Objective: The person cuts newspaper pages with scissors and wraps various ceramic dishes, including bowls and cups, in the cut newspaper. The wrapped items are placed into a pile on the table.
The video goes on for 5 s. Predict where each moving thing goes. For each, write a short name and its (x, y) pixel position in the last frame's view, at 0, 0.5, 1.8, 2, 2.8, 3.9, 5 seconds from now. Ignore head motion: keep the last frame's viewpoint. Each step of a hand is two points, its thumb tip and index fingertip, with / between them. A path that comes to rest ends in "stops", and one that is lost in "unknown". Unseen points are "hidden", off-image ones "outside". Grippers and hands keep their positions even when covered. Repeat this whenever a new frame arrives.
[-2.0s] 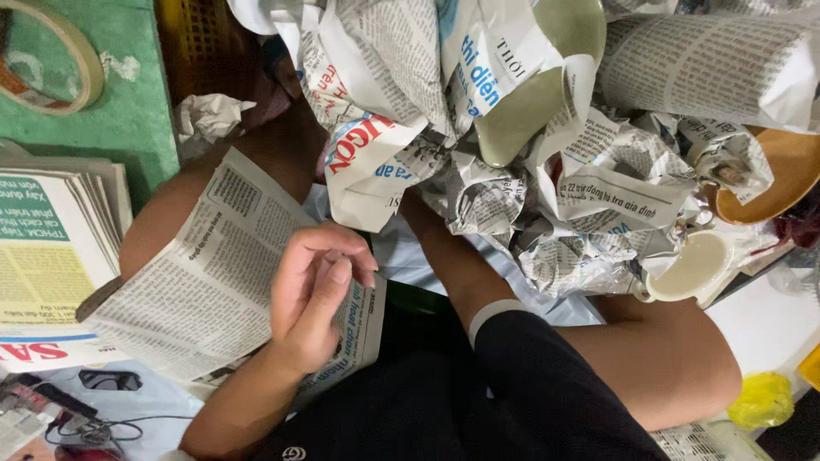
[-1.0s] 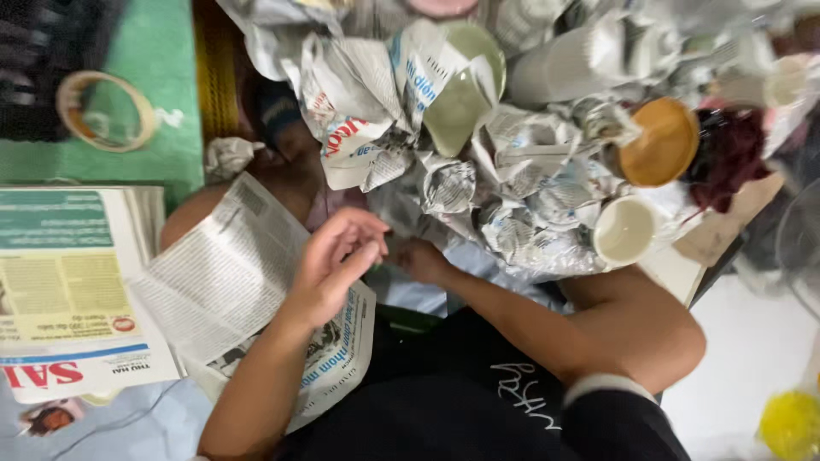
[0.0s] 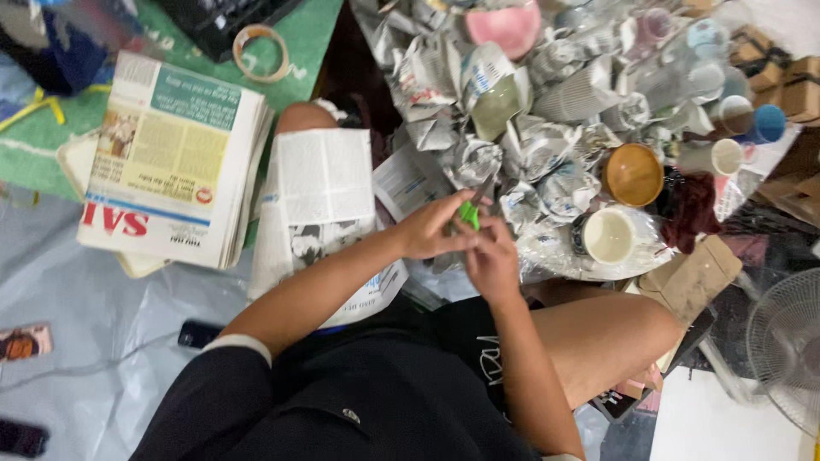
green-handled scissors: (471, 211) (442, 206) (394, 209) (396, 206) (372, 217) (375, 276) (382, 269)
large newspaper sheet: (320, 224) (320, 224) (333, 219) (306, 205) (292, 178) (294, 174) (311, 175)
left hand: (474, 241)/(482, 202) (452, 206)/(456, 199) (285, 234)/(286, 227) (274, 234)/(260, 221) (302, 269)/(265, 238) (353, 259)/(345, 238) (356, 261)/(352, 254)
right hand: (466, 242)/(458, 225) (456, 233)/(457, 218) (379, 227)/(374, 218) (384, 223)/(387, 212) (381, 235)/(389, 214) (370, 293)/(383, 305) (378, 286)/(386, 300)

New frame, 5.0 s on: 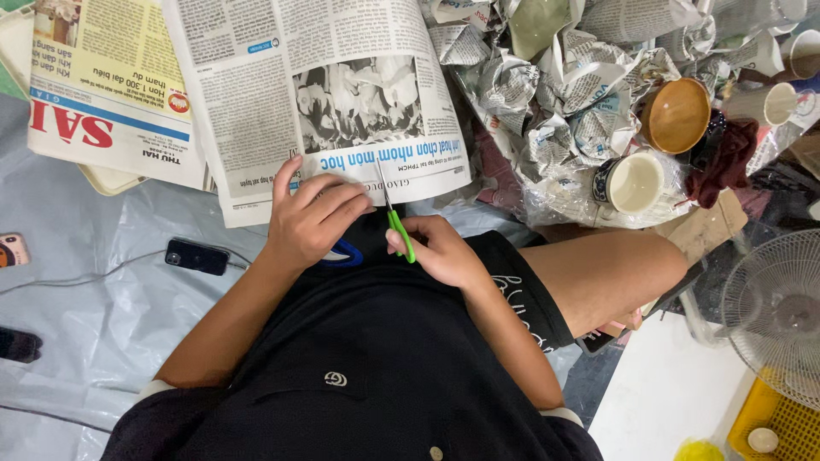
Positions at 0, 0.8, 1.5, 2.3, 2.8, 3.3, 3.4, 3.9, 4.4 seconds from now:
green-handled scissors: (393, 216) (397, 210) (396, 195) (394, 192) (384, 173) (388, 150) (384, 146) (376, 116) (371, 89)
large newspaper sheet: (320, 96) (292, 104) (290, 97) (290, 100) (303, 100) (303, 105) (300, 98) stops
left hand: (368, 207)/(363, 198) (366, 206)/(362, 204) (371, 216)/(367, 208) (366, 215)/(361, 206) (371, 226)/(368, 219) (371, 241)/(371, 232) (371, 237)/(368, 228) stops
right hand: (389, 236)/(394, 250) (389, 226)/(399, 246) (392, 205)/(396, 235) (394, 202)/(398, 237) (373, 196)/(382, 211) (381, 162)/(388, 193) (377, 164)/(384, 191) (367, 134)/(382, 167) (358, 111)/(372, 146)

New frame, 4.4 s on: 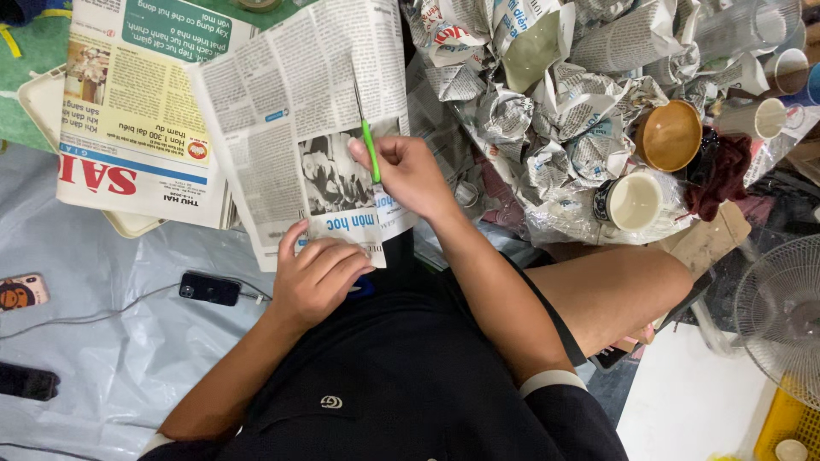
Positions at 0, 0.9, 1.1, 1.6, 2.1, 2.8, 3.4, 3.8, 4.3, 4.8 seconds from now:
green-handled scissors: (365, 127) (377, 48) (364, 51) (400, 135) (471, 209) (535, 214) (537, 190) (532, 201) stops
large newspaper sheet: (301, 134) (305, 139) (284, 168) (263, 171) (230, 144) stops
smaller newspaper piece: hidden hidden (425, 90) (425, 90) (491, 219) (453, 177) (474, 182) (575, 206) (576, 202) (580, 216)
small black ceramic dish: (706, 152) (706, 152) (706, 152) (706, 152) (706, 152) (706, 152) (706, 152) (706, 152) (706, 152) (684, 161)
left hand: (368, 266)/(363, 260) (369, 268)/(364, 259) (373, 278)/(371, 269) (392, 229)/(389, 223) (381, 144)/(382, 114) (414, 167)/(412, 152) (409, 171)/(407, 159) (452, 178)/(451, 166) (452, 196)/(457, 183) (477, 209)/(470, 200)
right hand: (353, 148)/(369, 178) (367, 61)/(380, 105) (356, 68)/(377, 109) (393, 152)/(419, 122) (447, 222)/(453, 183) (532, 212)/(550, 237) (551, 202)/(552, 201) (464, 212)/(504, 184) (548, 224)/(545, 207) (687, 169)/(696, 160)

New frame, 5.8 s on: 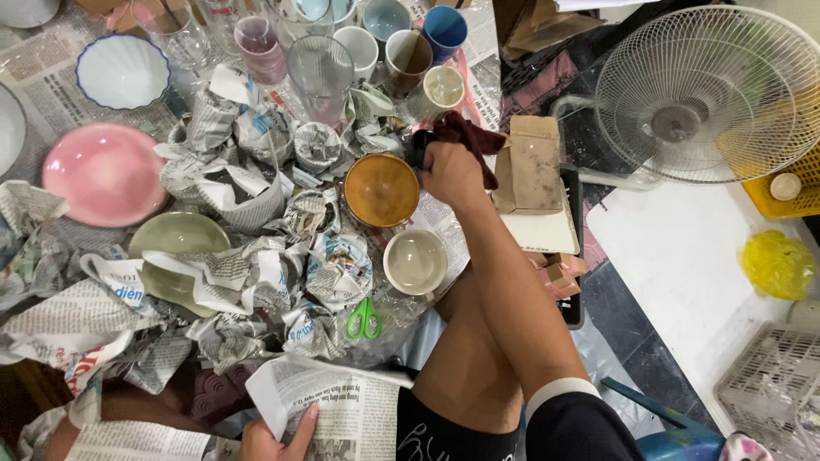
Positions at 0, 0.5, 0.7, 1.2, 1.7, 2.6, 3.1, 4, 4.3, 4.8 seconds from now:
smaller newspaper piece: (333, 410) (248, 421) (125, 452) outside outside outside outside outside outside outside
small black ceramic dish: (425, 147) (377, 178) (256, 364) outside outside outside outside outside outside outside
left hand: (310, 414)/(306, 392) (223, 452)/(212, 434) outside outside outside outside outside outside outside outside
right hand: (424, 174)/(431, 169) (395, 187)/(403, 180) (310, 371)/(318, 350) outside outside outside outside outside outside outside

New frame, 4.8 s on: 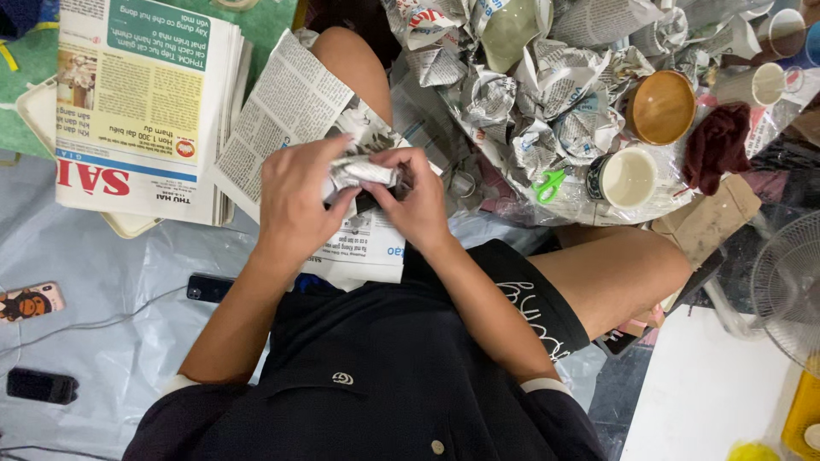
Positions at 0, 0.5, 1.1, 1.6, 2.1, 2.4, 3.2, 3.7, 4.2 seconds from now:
smaller newspaper piece: (363, 199) (362, 203) (363, 214) (353, 195) (341, 180) (349, 180) (363, 178) (351, 171) (346, 177)
small black ceramic dish: (365, 186) (368, 190) (370, 196) (356, 189) (336, 185) (349, 183) (354, 180) (348, 173) (345, 179)
left hand: (354, 190)/(346, 151) (351, 184)/(375, 174) (354, 189)/(379, 178) (316, 190)/(335, 166) (312, 214)/(294, 182) (315, 179)/(305, 180) (358, 208)/(355, 183) (360, 206)/(356, 179) (355, 211)/(355, 185)
right hand: (364, 183)/(387, 166) (382, 242)/(399, 225) (390, 207)/(390, 222) (345, 241)/(343, 177) (345, 221)/(347, 175) (336, 218)/(348, 184) (397, 185)/(433, 148) (391, 171)/(385, 165) (357, 207)/(360, 170)

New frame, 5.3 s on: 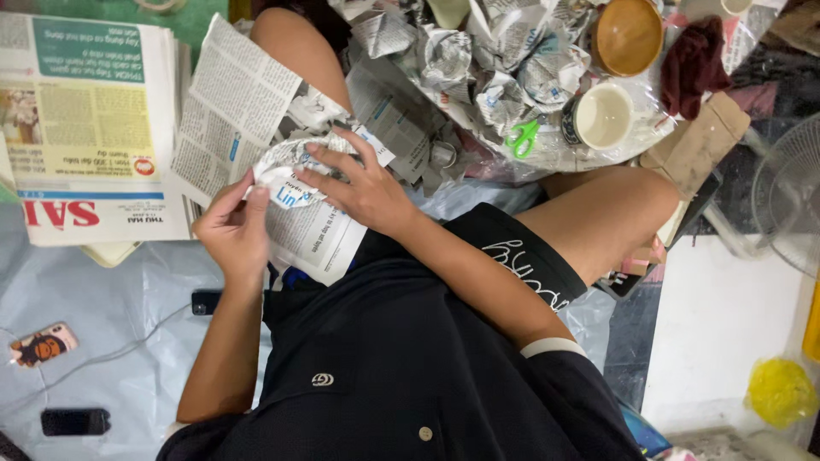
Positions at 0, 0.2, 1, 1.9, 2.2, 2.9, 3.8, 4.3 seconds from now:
large newspaper sheet: (263, 134) (263, 134) (320, 121) (328, 83) (301, 113) (358, 166) (608, 120) (549, 128)
smaller newspaper piece: (297, 173) (302, 179) (711, 97) (672, 96) stops
small black ceramic dish: (297, 173) (302, 179) (711, 97) (672, 96) stops
left hand: (266, 192)/(250, 174) (250, 185)/(245, 177) (453, 134)/(461, 117) (416, 106)/(430, 99) (336, 87)/(339, 70) (245, 114)/(243, 110) (484, 72)/(475, 69) (516, 133)/(508, 128)
right hand: (320, 194)/(297, 174) (330, 194)/(303, 182) (695, 121)/(714, 117) (663, 117)/(672, 101) (363, 171)/(375, 142) (448, 158)/(448, 136) (626, 150)/(636, 153) (767, 27)/(807, 12)

